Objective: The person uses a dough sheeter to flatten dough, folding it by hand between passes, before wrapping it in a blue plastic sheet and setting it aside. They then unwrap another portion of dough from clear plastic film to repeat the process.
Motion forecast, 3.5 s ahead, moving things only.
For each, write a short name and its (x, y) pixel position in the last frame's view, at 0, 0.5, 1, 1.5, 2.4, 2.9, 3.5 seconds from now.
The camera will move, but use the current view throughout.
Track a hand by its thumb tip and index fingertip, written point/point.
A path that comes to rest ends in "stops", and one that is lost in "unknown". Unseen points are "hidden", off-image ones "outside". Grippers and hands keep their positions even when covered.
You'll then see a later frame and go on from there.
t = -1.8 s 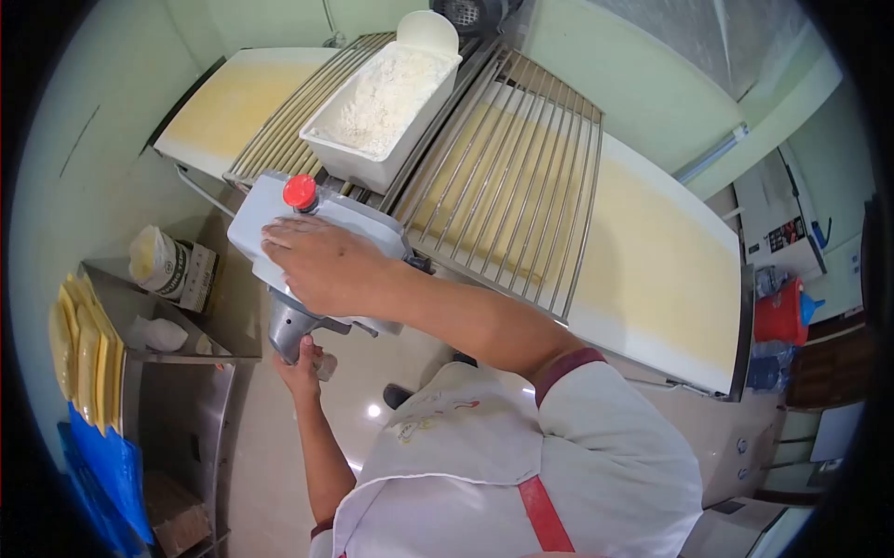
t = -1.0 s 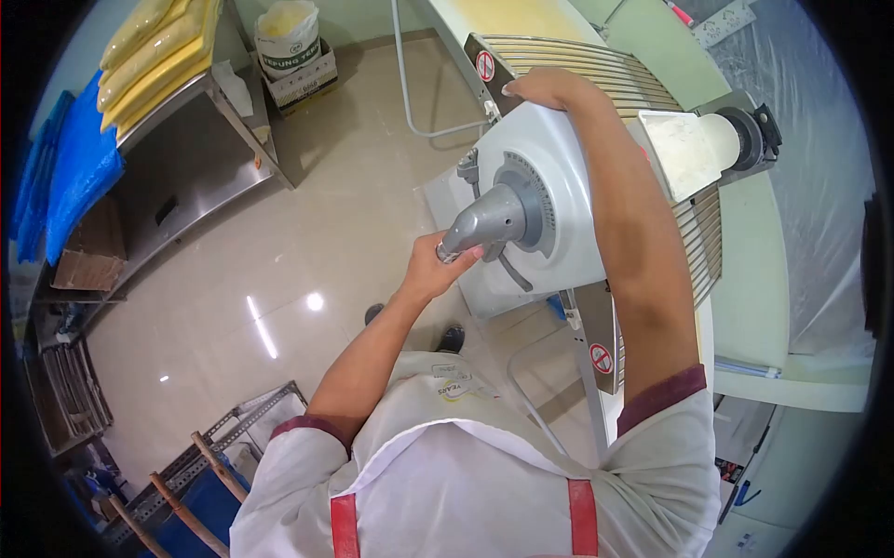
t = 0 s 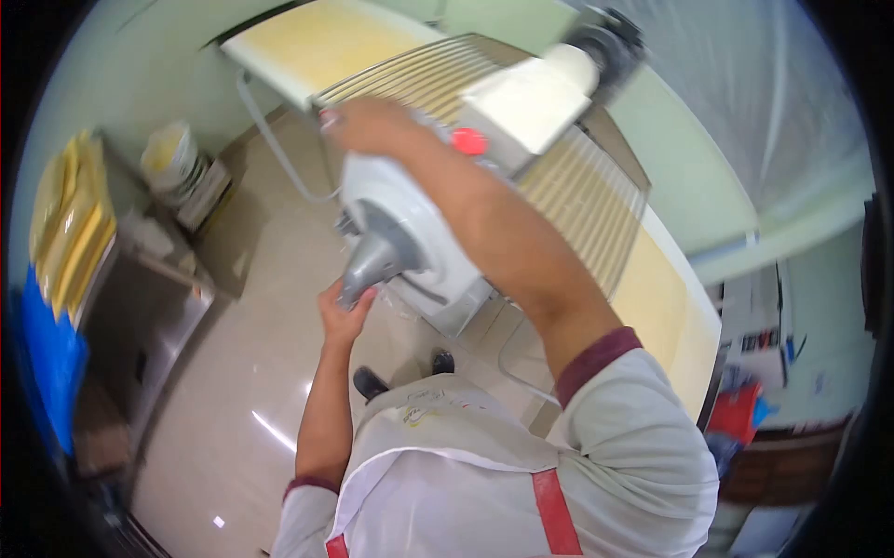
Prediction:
yellow dough sheet: (594, 223) (594, 223) (629, 230) (579, 210) (642, 294) stops
gray sheeter adjustment lever: (370, 262) (324, 269) (300, 283) (323, 271) (369, 264) (374, 263) (377, 263)
left hand: (374, 288)/(363, 286) (353, 272)/(333, 266) (338, 278)/(317, 269) (352, 274)/(327, 270) (378, 292)/(364, 289) (374, 290)/(354, 286) (375, 291)/(354, 286)
right hand: (326, 126)/(346, 124) (657, 333)/(666, 327) (606, 295)/(620, 279) (591, 304)/(593, 281) (542, 213)/(517, 206) (540, 215)/(519, 209) (507, 130)/(501, 136)

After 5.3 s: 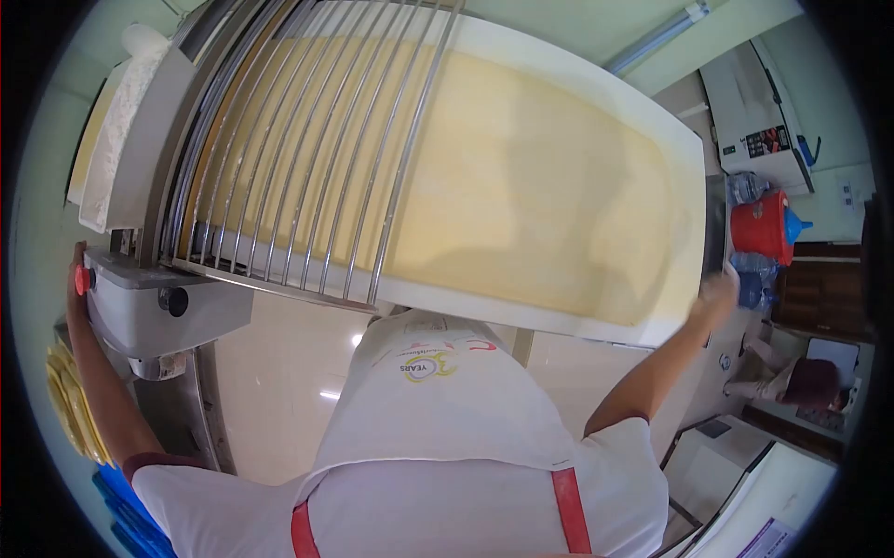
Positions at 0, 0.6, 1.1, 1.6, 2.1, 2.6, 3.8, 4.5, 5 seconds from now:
yellow dough sheet: (454, 181) (454, 181) (454, 181) (401, 164) (432, 148) (381, 135) (381, 135) (135, 144) (115, 135)
gray sheeter adjustment lever: (154, 367) (154, 367) (154, 367) (153, 358) (153, 348) (151, 345) (135, 360) stops
left hand: (83, 245)/(85, 241) (82, 248)/(86, 250) (87, 250)/(88, 240) (90, 245)/(89, 233) (158, 375)/(168, 367) (167, 360)/(162, 358) (106, 305)/(109, 297) (104, 163)/(104, 150) (85, 147)/(90, 149)
right hand: (724, 273)/(727, 262) (685, 282)/(694, 276) (547, 160)/(583, 153) (580, 253)/(603, 243) (498, 232)/(544, 228) (420, 242)/(445, 211) (97, 327)/(108, 294) (59, 273)/(56, 270) (83, 180)/(88, 163)

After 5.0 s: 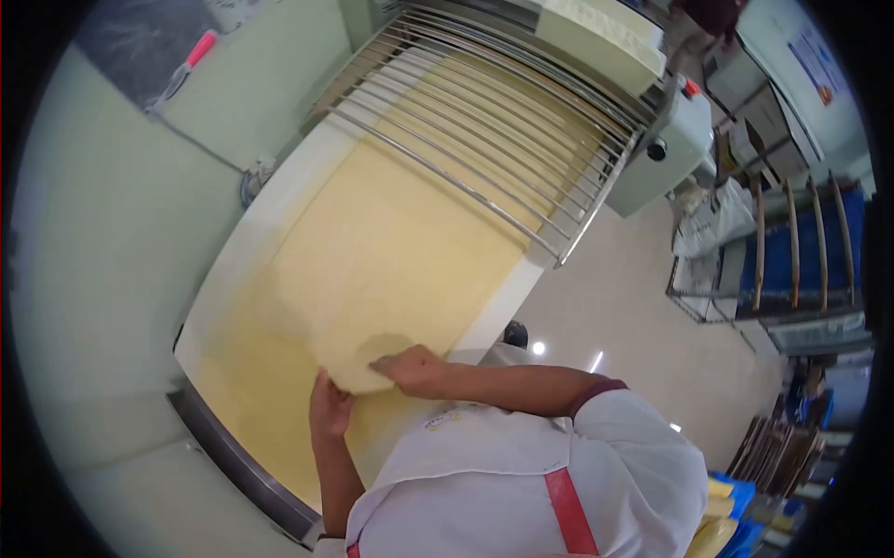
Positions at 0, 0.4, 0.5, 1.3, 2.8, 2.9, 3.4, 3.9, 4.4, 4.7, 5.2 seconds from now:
yellow dough sheet: (412, 230) (418, 243) (416, 230) (457, 215) (329, 355) (330, 354) (328, 345) (317, 360) (306, 379) (306, 403) (294, 421)
left hand: (326, 369)/(335, 362) (219, 334)/(217, 331) (210, 261)/(208, 262) (465, 147)/(427, 120) (253, 290)/(244, 305) (264, 277)/(255, 289) (271, 246)/(265, 256) (246, 272)/(240, 287) (232, 292)/(230, 299) (222, 324)/(220, 325) (209, 342)/(205, 349)
right hand: (400, 382)/(371, 364) (379, 393)/(351, 374) (430, 347)/(401, 318) (652, 122)/(659, 104) (426, 377)/(448, 343) (415, 386)/(433, 357) (407, 397)/(409, 380) (389, 420)/(394, 408) (374, 440)/(377, 432) (351, 460)/(353, 447) (335, 486)/(339, 474)

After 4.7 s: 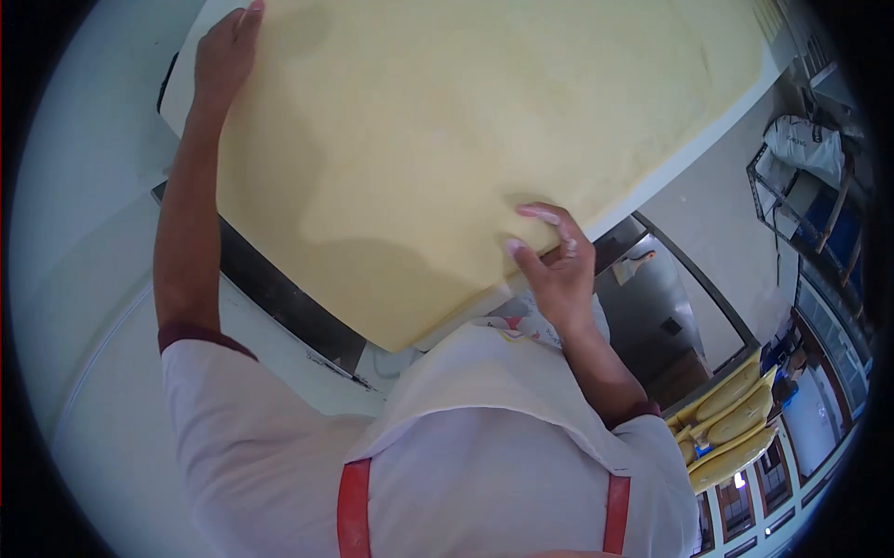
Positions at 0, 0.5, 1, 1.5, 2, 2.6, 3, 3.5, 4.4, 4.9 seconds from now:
yellow dough sheet: (447, 119) (403, 162) (384, 187) (405, 115) (436, 80) (490, 56) (505, 92) (514, 93) (520, 34) outside
left hand: outside/(250, 13) (221, 43)/(210, 67) (203, 81)/(197, 103) (230, 37)/(225, 53) outside outside outside outside outside unknown
right hand: (529, 246)/(538, 217) (471, 299)/(481, 274) (423, 346)/(421, 324) (481, 292)/(486, 266) (551, 252)/(567, 218) (575, 221)/(583, 190) (544, 251)/(552, 221) (651, 171)/(656, 149) (658, 172)/(657, 149) (762, 33)/(772, 17)

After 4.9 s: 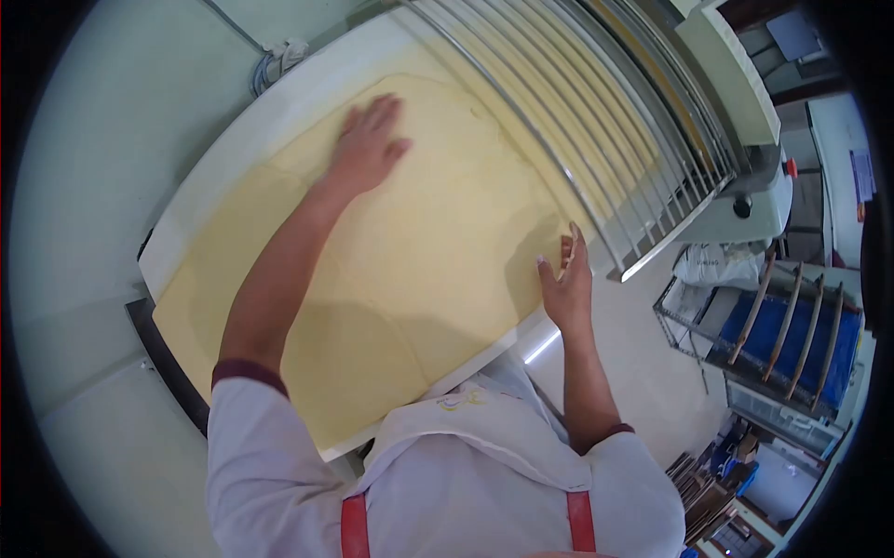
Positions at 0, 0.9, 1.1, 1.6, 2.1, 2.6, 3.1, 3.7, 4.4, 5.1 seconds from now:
yellow dough sheet: (384, 251) (303, 318) (308, 319) (302, 323) (300, 319) (301, 312) (315, 304) (304, 302) (305, 312) (307, 329)
left hand: (398, 139)/(392, 99) (306, 169)/(309, 165) (308, 177)/(305, 169) (345, 253)/(340, 251) (342, 259)/(317, 262) (405, 242)/(358, 205) unknown
right hand: (546, 259)/(572, 229) (445, 308)/(431, 286) (417, 234)/(411, 184) (396, 239)/(391, 181) (389, 245)/(379, 192) (311, 127)/(310, 108) (323, 128)/(339, 101) (312, 129)/(326, 111) (323, 157)/(316, 111) (497, 342)/(466, 333)

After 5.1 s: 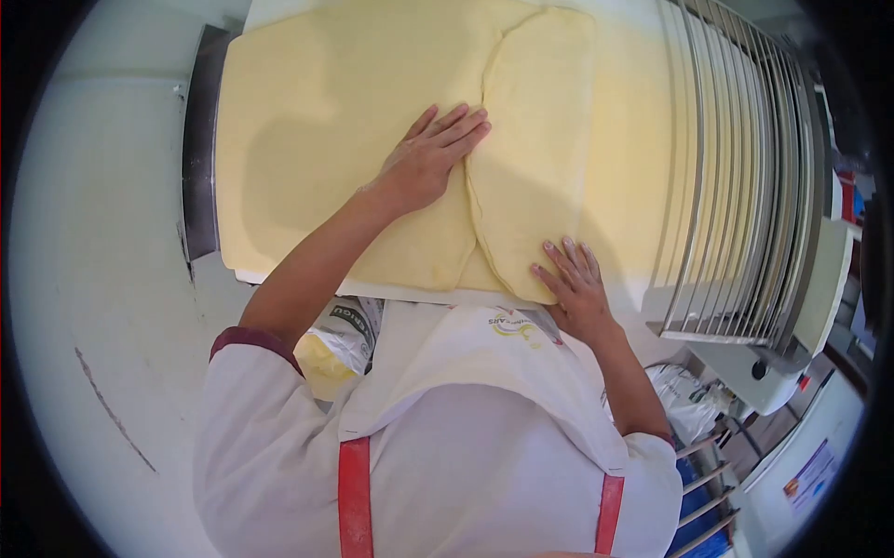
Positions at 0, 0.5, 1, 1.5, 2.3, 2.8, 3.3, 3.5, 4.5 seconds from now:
yellow dough sheet: (402, 151) (397, 152) (394, 153) (395, 147) (410, 148) (430, 143) (444, 159) (439, 170) (400, 145)
left hand: (451, 149)/(487, 125) (447, 176)/(480, 147) (465, 192)/(480, 150) (463, 149)/(470, 107) (522, 134)/(521, 85) (604, 63)/(591, 21) (598, 237)/(589, 178) (549, 239)/(541, 182) (274, 71)/(260, 45)
right hand: (547, 299)/(536, 270) (564, 295)/(553, 279) (559, 305)/(561, 283) (463, 148)/(492, 95) (526, 241)/(535, 200) (798, 381)/(806, 370) (812, 350)/(810, 349) (810, 346)/(808, 346) (788, 394)/(798, 394)

